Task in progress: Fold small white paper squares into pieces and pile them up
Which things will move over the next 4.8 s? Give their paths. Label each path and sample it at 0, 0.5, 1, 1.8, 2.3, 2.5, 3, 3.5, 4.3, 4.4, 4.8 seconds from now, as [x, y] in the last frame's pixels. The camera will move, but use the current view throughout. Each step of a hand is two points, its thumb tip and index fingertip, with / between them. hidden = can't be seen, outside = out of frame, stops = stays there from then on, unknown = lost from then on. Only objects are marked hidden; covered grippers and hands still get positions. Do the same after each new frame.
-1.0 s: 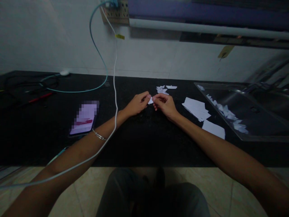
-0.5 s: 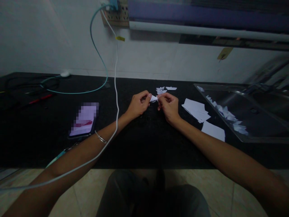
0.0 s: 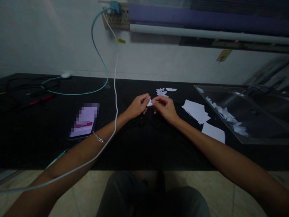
small folded white paper piece: [150, 103] [150, 102] [151, 106] [152, 100] [151, 97] [150, 98] [151, 98] [153, 101] stops
left hand: [153, 97]/[148, 104] [151, 97]/[147, 105] [155, 102]/[148, 109] [151, 95]/[147, 104] [152, 93]/[150, 101] [151, 92]/[151, 100] [152, 95]/[153, 102] [154, 98]/[153, 107] [151, 97]/[147, 103] stops
right hand: [150, 101]/[152, 103] [149, 102]/[150, 109] [151, 104]/[152, 106] [154, 99]/[155, 101] [153, 98]/[154, 99] [153, 100]/[152, 101] [151, 103]/[152, 107] [151, 104]/[154, 109] [152, 101]/[151, 102] [152, 101]/[152, 102] [153, 102]/[155, 102]

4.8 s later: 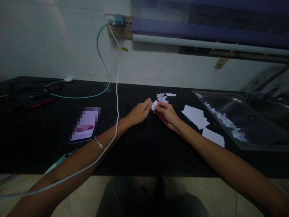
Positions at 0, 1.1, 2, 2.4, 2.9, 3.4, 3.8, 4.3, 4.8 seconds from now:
small folded white paper piece: [154, 105] [151, 106] [152, 107] [150, 106] [149, 105] [148, 106] [150, 106] stops
left hand: [153, 104]/[149, 109] [153, 103]/[150, 107] [154, 107]/[150, 110] [152, 104]/[147, 107] [151, 107]/[147, 108] [151, 108]/[146, 109] [153, 109]/[149, 110] [154, 107]/[149, 111] [152, 103]/[150, 111]
right hand: [153, 107]/[155, 107] [154, 103]/[155, 104] [154, 104]/[155, 105] [151, 107]/[151, 108] [151, 107]/[150, 108] [151, 109]/[150, 110] [151, 106]/[151, 108] [155, 102]/[156, 105] [153, 102]/[153, 109]

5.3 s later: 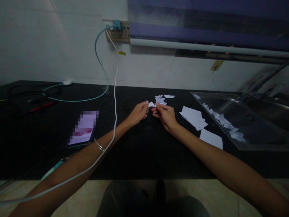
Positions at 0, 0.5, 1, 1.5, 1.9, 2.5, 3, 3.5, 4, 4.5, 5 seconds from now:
small folded white paper piece: [152, 105] [153, 104] [149, 104] [147, 105] [149, 105] [150, 112] [150, 116] [150, 112] [151, 113] [152, 113] [160, 99]
left hand: [150, 101]/[148, 110] [153, 100]/[150, 110] [153, 103]/[152, 111] [156, 106]/[151, 114] [149, 99]/[147, 109] [150, 106]/[148, 113] [151, 111]/[150, 113] [151, 106]/[148, 115] [153, 108]/[151, 117] [154, 109]/[152, 116] [152, 110]/[148, 117]
right hand: [154, 102]/[153, 107] [156, 101]/[155, 108] [152, 104]/[154, 109] [150, 107]/[152, 113] [150, 107]/[151, 110] [152, 113]/[152, 114] [149, 114]/[150, 116] [150, 111]/[152, 115] [149, 114]/[152, 118] [151, 113]/[154, 117] [161, 100]/[161, 101]

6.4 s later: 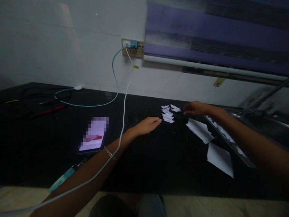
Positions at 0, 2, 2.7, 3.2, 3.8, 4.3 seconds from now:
white paper square: [219, 159] [221, 162] [163, 124] [161, 133] [162, 136] [162, 119]
left hand: [162, 121]/[157, 127] [163, 122]/[157, 127] [153, 104]/[162, 119] unknown
right hand: [185, 114]/[184, 114] [216, 152]/[215, 152] [162, 113]/[161, 109] [161, 123]/[165, 107] [160, 123]/[163, 109] [167, 113]/[165, 118]

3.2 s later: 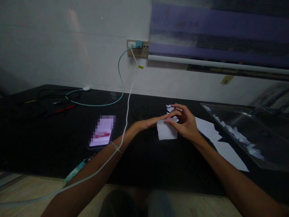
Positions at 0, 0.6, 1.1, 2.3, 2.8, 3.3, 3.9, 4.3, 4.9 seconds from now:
white paper square: [167, 130] [168, 133] [167, 117] [166, 119] [167, 119] [166, 119] [167, 115] [169, 114] [169, 116]
right hand: [166, 121]/[171, 106] [165, 121]/[168, 108] [173, 112]/[170, 117] [166, 117]/[166, 120] [166, 118]/[168, 123] [165, 117]/[168, 123] [166, 121]/[167, 126] [167, 118]/[170, 126] [166, 121]/[168, 128]

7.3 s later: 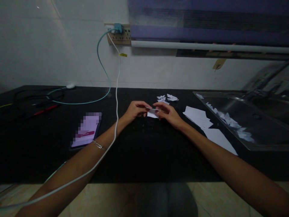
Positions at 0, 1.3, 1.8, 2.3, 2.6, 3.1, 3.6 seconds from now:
white paper square: [153, 113] [153, 114] [155, 112] [154, 114] [154, 114] [154, 117] [155, 118]
left hand: [150, 110]/[150, 109] [158, 115]/[155, 120] [157, 110]/[152, 121] [157, 113]/[149, 122] [156, 112]/[150, 122] [157, 114]/[152, 123] [157, 115]/[150, 123]
right hand: [155, 113]/[154, 109] [152, 114]/[153, 119] stops

